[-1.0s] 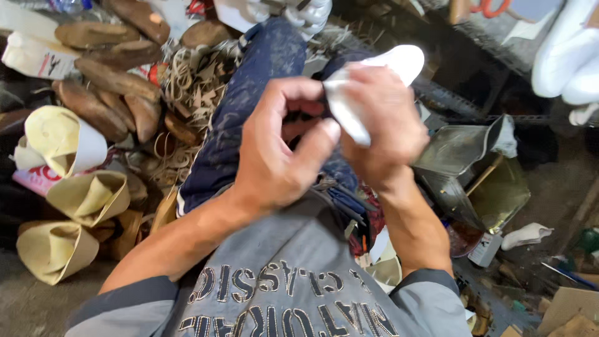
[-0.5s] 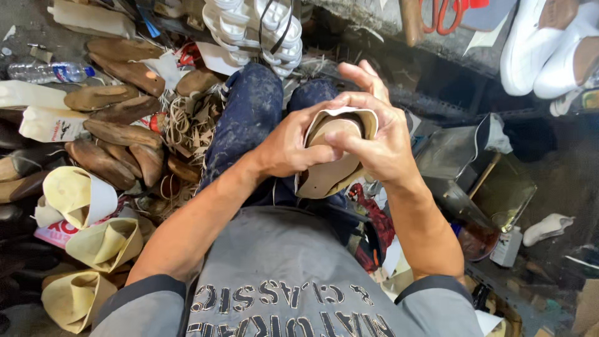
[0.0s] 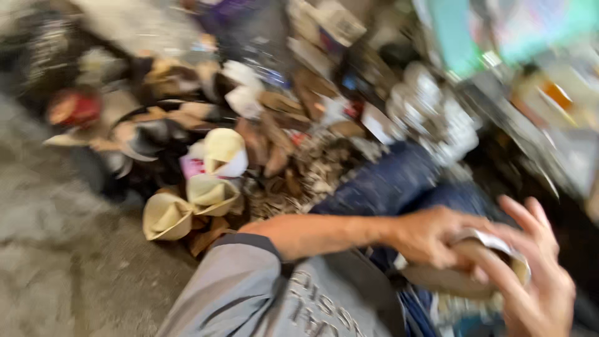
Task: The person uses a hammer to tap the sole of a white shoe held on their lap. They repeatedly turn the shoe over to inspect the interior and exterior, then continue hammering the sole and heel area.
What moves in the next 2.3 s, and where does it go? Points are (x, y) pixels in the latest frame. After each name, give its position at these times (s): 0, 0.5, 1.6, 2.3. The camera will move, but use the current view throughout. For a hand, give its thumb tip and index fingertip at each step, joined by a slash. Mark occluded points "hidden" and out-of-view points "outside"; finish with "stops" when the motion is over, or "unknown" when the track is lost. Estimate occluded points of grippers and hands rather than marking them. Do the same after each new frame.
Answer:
white shoe on a wooden last: (468, 265) (455, 190) (451, 174) (437, 218)
metal lasting pliers with hammer head: hidden hidden (421, 286) (442, 305)
left hand: (478, 269)/(506, 243) (427, 184)/(452, 143) (454, 190)/(468, 163) (442, 255)/(467, 235)
right hand: (483, 261)/(487, 237) (441, 231)/(465, 248) (414, 312)/(404, 278) (435, 324)/(420, 298)

